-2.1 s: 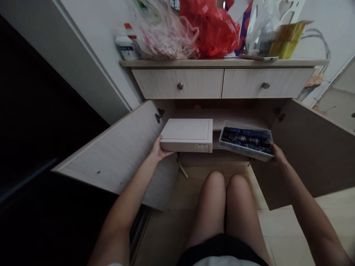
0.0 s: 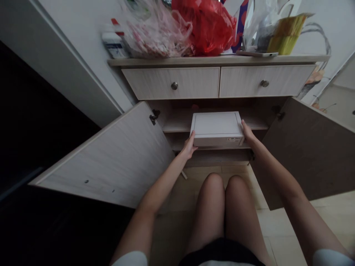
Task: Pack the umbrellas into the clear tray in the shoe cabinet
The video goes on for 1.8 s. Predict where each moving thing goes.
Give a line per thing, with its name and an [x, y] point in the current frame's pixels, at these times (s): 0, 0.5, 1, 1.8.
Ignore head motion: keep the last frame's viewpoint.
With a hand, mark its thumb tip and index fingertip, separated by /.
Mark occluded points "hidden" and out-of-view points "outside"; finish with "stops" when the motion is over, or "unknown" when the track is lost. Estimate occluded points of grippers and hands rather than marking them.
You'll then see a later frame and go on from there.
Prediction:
white storage box: [217, 129] [218, 125] [217, 121] [217, 118]
left hand: [194, 131]/[197, 134] [196, 124]/[198, 128] [198, 127]/[190, 125] [199, 128]/[199, 128]
right hand: [242, 119]/[236, 123] [243, 113]/[235, 118] [247, 122]/[247, 117] [236, 124]/[237, 125]

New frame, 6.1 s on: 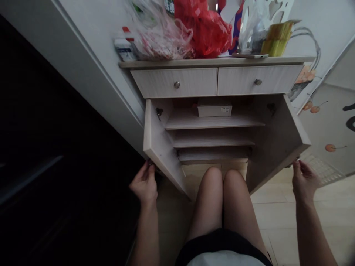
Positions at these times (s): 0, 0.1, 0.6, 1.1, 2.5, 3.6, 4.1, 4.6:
left-hinged wooden cabinet door: [161, 148] [165, 148] [180, 138] [186, 134] [184, 129] stops
right-hinged wooden cabinet door: [277, 144] [273, 144] [258, 135] [250, 131] [247, 127] stops
left hand: [153, 164]/[147, 162] [159, 162]/[153, 160] [194, 144]/[191, 141] [207, 130]/[206, 127] [213, 117]/[212, 116] [203, 128]/[201, 117] [209, 120]/[209, 120] [211, 123]/[211, 122]
right hand: [294, 162]/[292, 161] [288, 160]/[285, 159] [253, 146]/[252, 147] [232, 130]/[231, 132] [221, 115]/[221, 119] [236, 129]/[236, 113] [225, 120]/[225, 118] [222, 119]/[222, 121]

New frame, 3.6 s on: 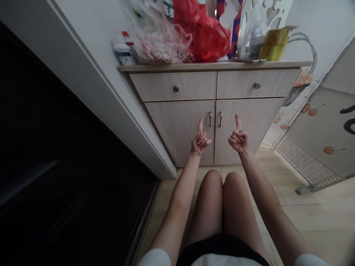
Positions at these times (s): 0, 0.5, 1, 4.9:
left-hinged wooden cabinet door: [184, 133] [184, 133] [184, 134] [120, 157]
right-hinged wooden cabinet door: [246, 131] [246, 131] [246, 131] [279, 142]
left hand: [202, 131]/[200, 120] [208, 123]/[209, 123] [210, 126]/[211, 125] [171, 121]/[169, 120]
right hand: [236, 133]/[235, 116] [224, 124]/[225, 121] [221, 122]/[222, 124] [209, 120]/[207, 118]

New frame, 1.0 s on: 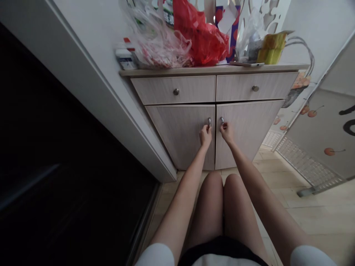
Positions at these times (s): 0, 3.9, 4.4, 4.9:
left-hinged wooden cabinet door: [184, 137] [121, 160] stops
right-hinged wooden cabinet door: [246, 134] [285, 148] stops
left hand: [210, 128]/[211, 127] [171, 124]/[169, 122] [169, 124]/[167, 122] [188, 123]/[186, 119]
right hand: [221, 125]/[221, 126] [209, 122]/[207, 121] [206, 125]/[204, 123] [207, 118]/[204, 121]

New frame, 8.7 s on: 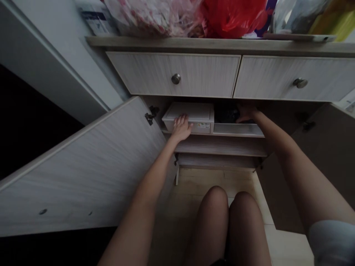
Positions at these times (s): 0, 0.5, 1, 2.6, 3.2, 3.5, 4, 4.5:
white storage box: [189, 118] [189, 118] [191, 118] [190, 128] [190, 128] hidden hidden hidden
bunch of dark folded umbrellas: hidden [270, 123] [271, 127] [293, 139] [293, 139] hidden hidden hidden
left-hinged wooden cabinet door: [97, 171] [97, 171] [97, 171] [115, 173] [172, 156] [185, 146] [187, 142] [186, 139]
right-hinged wooden cabinet door: [316, 166] [316, 166] [316, 166] hidden [299, 170] [283, 159] [274, 149] [270, 146]
left hand: [191, 124]/[188, 117] [191, 124]/[188, 116] [190, 124]/[188, 116] [1, 251]/[48, 208] [178, 186]/[175, 178] [214, 152]/[212, 150] [222, 135]/[221, 134] [223, 129]/[222, 129]

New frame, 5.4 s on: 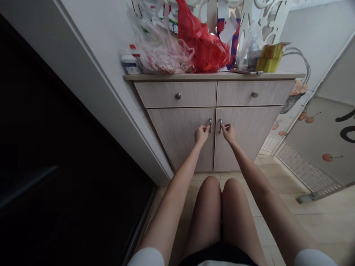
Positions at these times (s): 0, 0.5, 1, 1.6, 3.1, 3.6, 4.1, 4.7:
left-hinged wooden cabinet door: [184, 139] [184, 139] [184, 138] [185, 142] [144, 163] [132, 164] [127, 161] [127, 161]
right-hinged wooden cabinet door: [245, 138] [245, 138] [244, 138] [246, 141] [278, 156] [297, 160] [298, 157] [298, 157]
left hand: [209, 126]/[208, 130] [201, 125]/[204, 138] [210, 124]/[211, 127] [209, 134]/[210, 137] [123, 182]/[124, 183] [109, 179]/[105, 187] [119, 184]/[117, 183] [209, 126]/[209, 128]

